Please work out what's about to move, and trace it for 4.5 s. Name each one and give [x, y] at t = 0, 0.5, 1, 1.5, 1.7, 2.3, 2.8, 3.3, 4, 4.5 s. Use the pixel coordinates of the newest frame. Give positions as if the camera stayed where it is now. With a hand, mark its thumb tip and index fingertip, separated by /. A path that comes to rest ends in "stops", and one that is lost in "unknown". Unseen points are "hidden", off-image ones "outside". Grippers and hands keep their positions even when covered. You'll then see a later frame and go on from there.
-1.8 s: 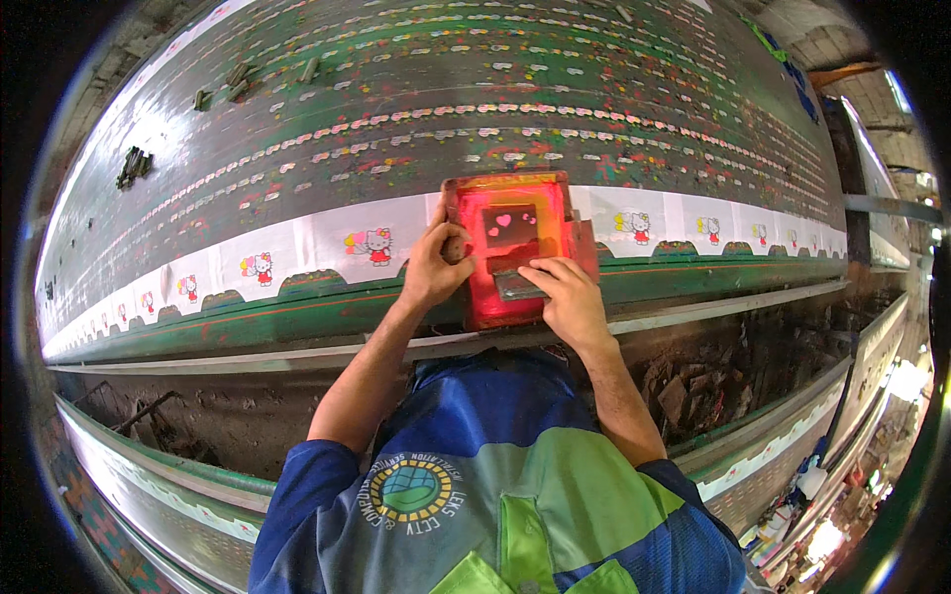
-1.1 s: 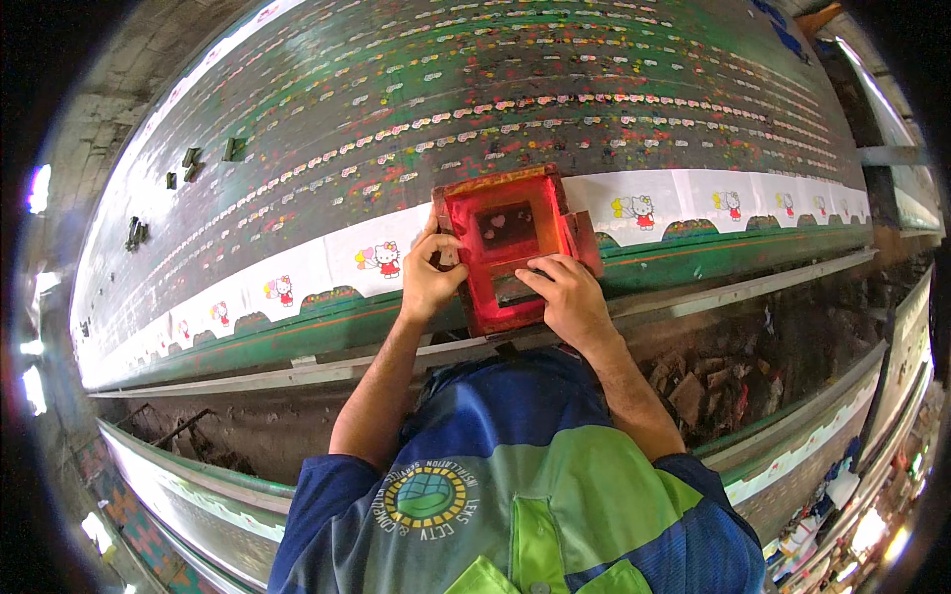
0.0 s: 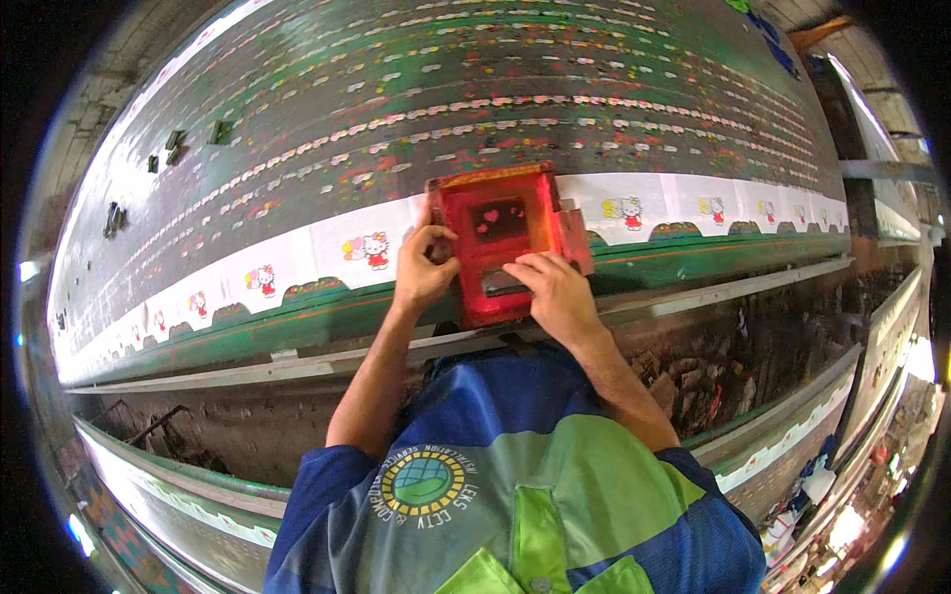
red wooden screen-printing frame: [499, 242] [631, 227] [625, 227] [623, 231] [621, 229] [711, 222] [714, 221] [707, 224] [743, 220] [770, 219]
small dark squeegee: [510, 281] [631, 263] [624, 260] [615, 189] [620, 235] [705, 251] [711, 247] [702, 184] [737, 246] [767, 239]
left hand: [452, 260]/[449, 240] [574, 244]/[576, 224] [565, 239]/[565, 220] [577, 239]/[579, 220] [572, 239]/[574, 214] [666, 235]/[672, 218] [661, 230]/[664, 212] [667, 229]/[666, 212] [705, 232]/[710, 217] [736, 225]/[738, 211]
right hand: [536, 285]/[511, 265] [650, 268]/[633, 248] [645, 265]/[627, 248] [629, 194]/[617, 180] [639, 240]/[623, 222] [720, 257]/[708, 238] [722, 252]/[714, 236] [711, 195]/[703, 180] [751, 252]/[741, 233] [777, 246]/[769, 231]

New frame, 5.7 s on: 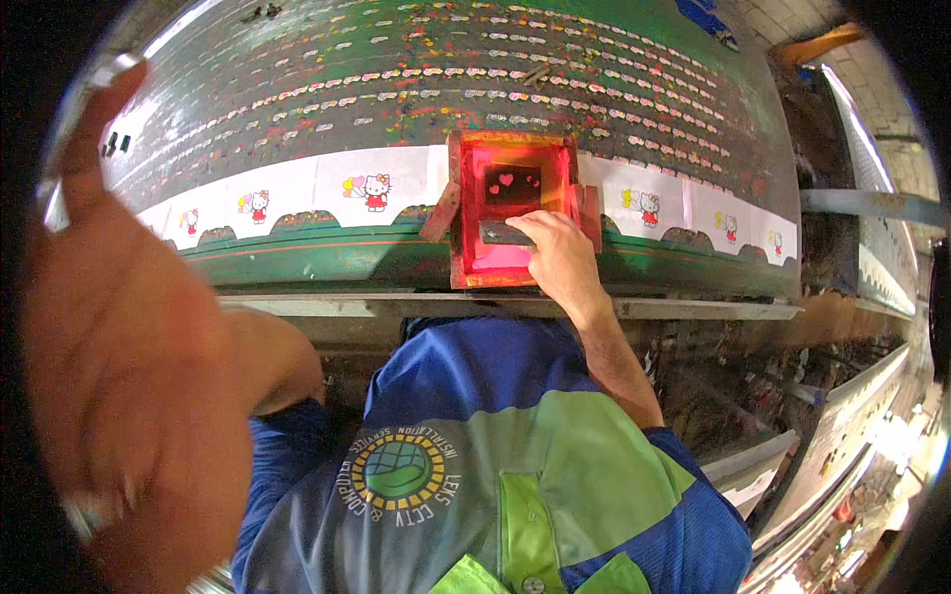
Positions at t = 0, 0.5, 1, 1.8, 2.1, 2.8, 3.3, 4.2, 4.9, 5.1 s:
red wooden screen-printing frame: [513, 208] [513, 208] [513, 208] [518, 206] [611, 212] [630, 222] [629, 225] [638, 224] [719, 239] [718, 238]
small dark squeegee: [510, 233] [512, 232] [511, 237] [508, 243] [610, 245] [631, 252] [639, 260] [638, 253] [722, 268] [721, 268]
right hand: [536, 244]/[514, 223] [538, 245]/[516, 220] [538, 251]/[516, 225] [541, 255]/[519, 229] [632, 257]/[614, 232] [652, 262]/[636, 242] [659, 262]/[643, 245] [659, 264]/[644, 242] [736, 277]/[728, 257] [733, 277]/[726, 257]

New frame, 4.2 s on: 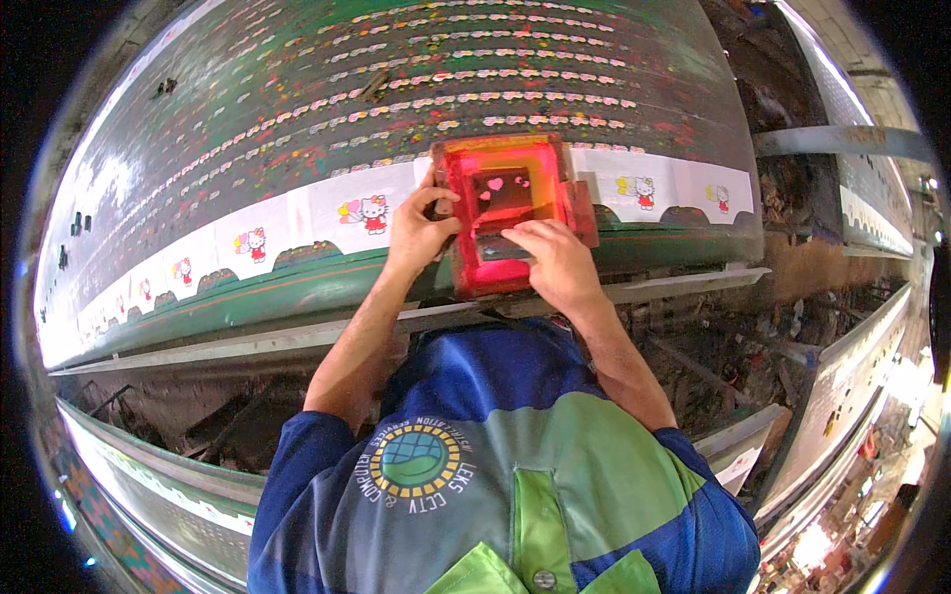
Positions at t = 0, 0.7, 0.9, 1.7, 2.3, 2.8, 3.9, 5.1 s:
red wooden screen-printing frame: [505, 212] [624, 205] [623, 204] [625, 208] [647, 202] [705, 208] [704, 207] [715, 268]
small dark squeegee: [505, 247] [632, 239] [631, 239] [629, 190] [656, 237] [716, 237] [714, 234] [711, 311]
left hand: [456, 222]/[455, 197] [580, 213]/[578, 193] [577, 211]/[574, 191] [588, 212]/[583, 192] [607, 213]/[608, 193] [672, 214]/[671, 195] [670, 211]/[669, 192] [669, 264]/[679, 239]
right hand: [534, 254]/[509, 233] [655, 246]/[639, 225] [652, 246]/[636, 225] [645, 200]/[633, 181] [678, 246]/[663, 223] [728, 245]/[719, 226] [728, 242]/[716, 223] [714, 328]/[720, 305]

